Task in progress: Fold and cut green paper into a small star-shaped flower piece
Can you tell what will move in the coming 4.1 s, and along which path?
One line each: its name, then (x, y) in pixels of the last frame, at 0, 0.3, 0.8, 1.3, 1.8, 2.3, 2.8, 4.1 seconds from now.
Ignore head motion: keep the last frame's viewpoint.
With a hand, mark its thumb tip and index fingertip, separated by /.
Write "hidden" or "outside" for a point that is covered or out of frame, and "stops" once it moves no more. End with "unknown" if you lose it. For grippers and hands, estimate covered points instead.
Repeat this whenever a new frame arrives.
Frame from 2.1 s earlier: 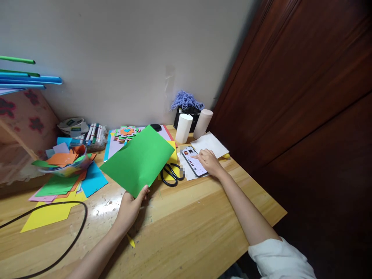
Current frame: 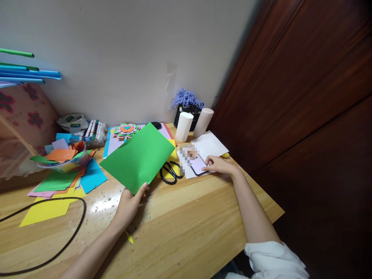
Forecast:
right hand: (211, 172)/(217, 167) (211, 173)/(216, 168) (206, 163)/(215, 166) (206, 156)/(200, 151) (212, 151)/(206, 146) (209, 157)/(204, 157) (210, 160)/(205, 162) (213, 177)/(206, 174)

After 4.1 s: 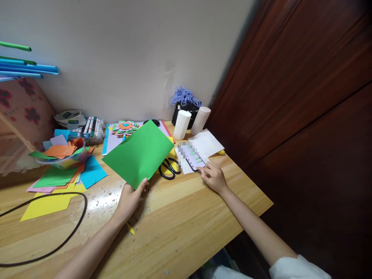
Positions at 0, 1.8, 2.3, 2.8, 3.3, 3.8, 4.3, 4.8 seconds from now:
green paper sheet: (139, 154) (147, 158) (143, 155) (139, 152) (137, 153) (139, 153) (142, 155) (148, 161)
left hand: (156, 181)/(155, 189) (154, 181)/(150, 192) (154, 178)/(152, 191) (150, 178)/(147, 190) (150, 177)/(147, 190) (152, 175)/(149, 188) (153, 177)/(146, 189) (154, 181)/(150, 193)

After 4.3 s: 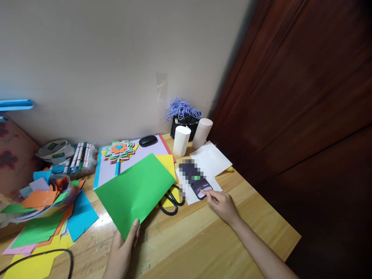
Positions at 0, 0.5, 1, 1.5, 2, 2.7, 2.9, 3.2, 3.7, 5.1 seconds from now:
green paper sheet: (135, 193) (144, 197) (141, 196) (141, 193) (140, 193) (140, 194) (140, 195) (140, 194) stops
left hand: (149, 224)/(142, 239) (151, 227)/(148, 241) (150, 226)/(148, 238) (150, 225)/(148, 239) (150, 225)/(148, 238) stops
right hand: (216, 197)/(210, 196) (216, 197)/(209, 195) (217, 197)/(210, 196) (216, 196)/(211, 197) (215, 196)/(211, 197) (215, 195)/(211, 198) (215, 196)/(209, 193) (215, 195)/(216, 177) (218, 193)/(215, 182) (217, 197)/(212, 191)

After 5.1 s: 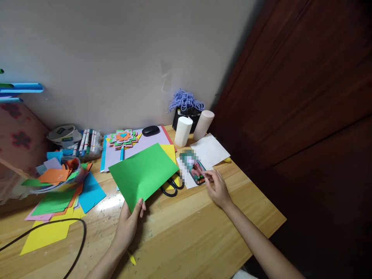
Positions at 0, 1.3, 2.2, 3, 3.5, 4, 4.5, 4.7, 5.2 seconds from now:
green paper sheet: (144, 174) (137, 173) (147, 175) (151, 173) (145, 175) (141, 177) (135, 187) (132, 190) (126, 192)
left hand: (151, 201)/(151, 211) (145, 202)/(148, 209) (150, 206)/(150, 211) (150, 205)/(152, 212) (145, 205)/(143, 214) (138, 206)/(135, 209) (120, 219)/(112, 229) (108, 227)/(100, 237) (83, 230)/(88, 229)
right hand: (214, 182)/(211, 177) (209, 171)/(203, 165) (149, 208)/(153, 212) (182, 183)/(185, 185) (188, 177)/(186, 176) (170, 190)/(176, 191) (165, 200)/(173, 202) (162, 205)/(170, 207) (163, 207)/(163, 204)

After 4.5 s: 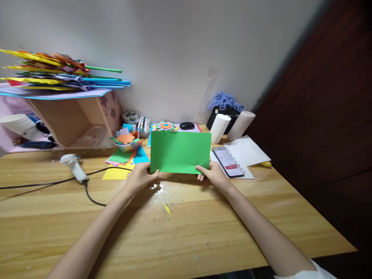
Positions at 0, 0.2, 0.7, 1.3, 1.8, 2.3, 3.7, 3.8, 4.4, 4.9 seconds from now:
green paper sheet: (180, 153) (178, 153) (174, 154) (179, 166) (163, 180) hidden (160, 204) (160, 204) (166, 195) (166, 197)
left hand: (167, 172)/(160, 178) (159, 174)/(153, 179) (147, 168)/(147, 171) (160, 169)/(154, 161) (165, 176)/(166, 168) unknown
right hand: (203, 168)/(207, 174) (200, 170)/(205, 177) (200, 172)/(198, 174) (201, 180)/(206, 180) (188, 202)/(196, 204) (213, 168)/(211, 169) (198, 183)/(201, 180) (199, 184)/(201, 181) (199, 172)/(200, 171) (201, 180)/(202, 179)

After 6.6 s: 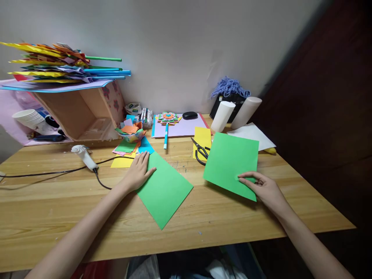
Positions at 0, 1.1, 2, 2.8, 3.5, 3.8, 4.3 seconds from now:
green paper sheet: (232, 165) (216, 139) (184, 179) (187, 174) (182, 180) stops
green paper sheet: (163, 187) (182, 126) (188, 130) stops
left hand: (164, 170)/(158, 155) (197, 137)/(196, 142) (164, 155)/(167, 147) (176, 177)/(177, 166) (175, 176)/(179, 160) stops
right hand: (248, 181)/(249, 180) (237, 153)/(235, 154) (200, 174)/(198, 177) (203, 164)/(202, 157) (198, 177)/(187, 168) (196, 181)/(186, 170) (196, 179)/(186, 171)

